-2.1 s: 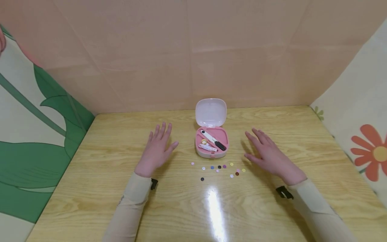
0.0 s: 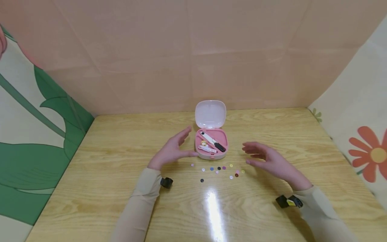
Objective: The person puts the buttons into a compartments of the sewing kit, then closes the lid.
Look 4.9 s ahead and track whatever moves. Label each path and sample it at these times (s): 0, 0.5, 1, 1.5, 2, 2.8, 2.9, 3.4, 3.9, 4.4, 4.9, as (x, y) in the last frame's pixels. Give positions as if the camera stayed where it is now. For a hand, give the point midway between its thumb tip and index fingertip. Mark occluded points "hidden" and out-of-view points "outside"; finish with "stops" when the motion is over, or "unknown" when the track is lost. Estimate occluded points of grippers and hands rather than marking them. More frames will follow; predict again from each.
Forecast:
yellow button: (243, 171) (243, 171) (243, 171) (243, 171) (243, 171) (243, 171) (243, 171) (243, 172) (243, 171) (243, 167) (241, 161)
left hand: (201, 139) (205, 142) (207, 141) stops
right hand: (252, 153) (251, 158) (250, 163) (250, 165) (250, 168) (249, 168) (249, 168) (250, 169) (250, 170) (249, 166) (248, 157)

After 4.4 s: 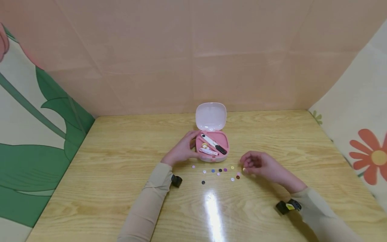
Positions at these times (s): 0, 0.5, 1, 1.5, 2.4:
yellow button: (244, 169) (242, 163) (237, 149) (229, 142) (224, 140)
right hand: (250, 168) (249, 159) (244, 145) (238, 137) (233, 136)

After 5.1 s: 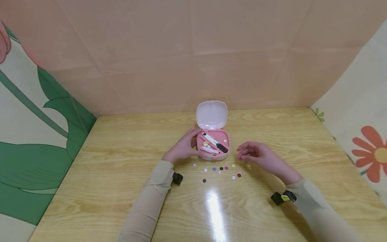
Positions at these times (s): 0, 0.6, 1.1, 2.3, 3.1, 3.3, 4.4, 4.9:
right hand: (247, 155) (249, 162) (248, 167) (246, 169) (246, 170) (246, 170) (249, 167) (250, 161)

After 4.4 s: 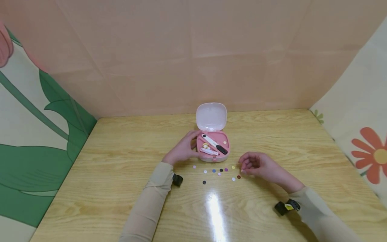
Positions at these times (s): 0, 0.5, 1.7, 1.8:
pink button: (241, 171) (241, 166) (231, 147) (230, 145)
right hand: (249, 169) (249, 163) (239, 143) (239, 141)

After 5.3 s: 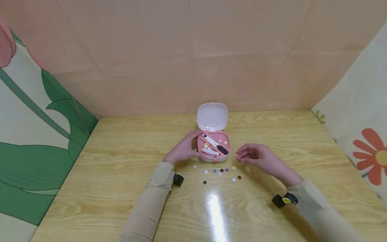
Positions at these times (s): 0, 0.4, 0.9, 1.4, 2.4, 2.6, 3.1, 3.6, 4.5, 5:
dark red button: (239, 177) (239, 177) (239, 177) (239, 177) (240, 178) (240, 178) (240, 177) (241, 175) (240, 163) (237, 153)
right hand: (246, 158) (248, 165) (248, 170) (246, 173) (246, 174) (246, 175) (247, 174) (248, 173) (247, 159) (245, 149)

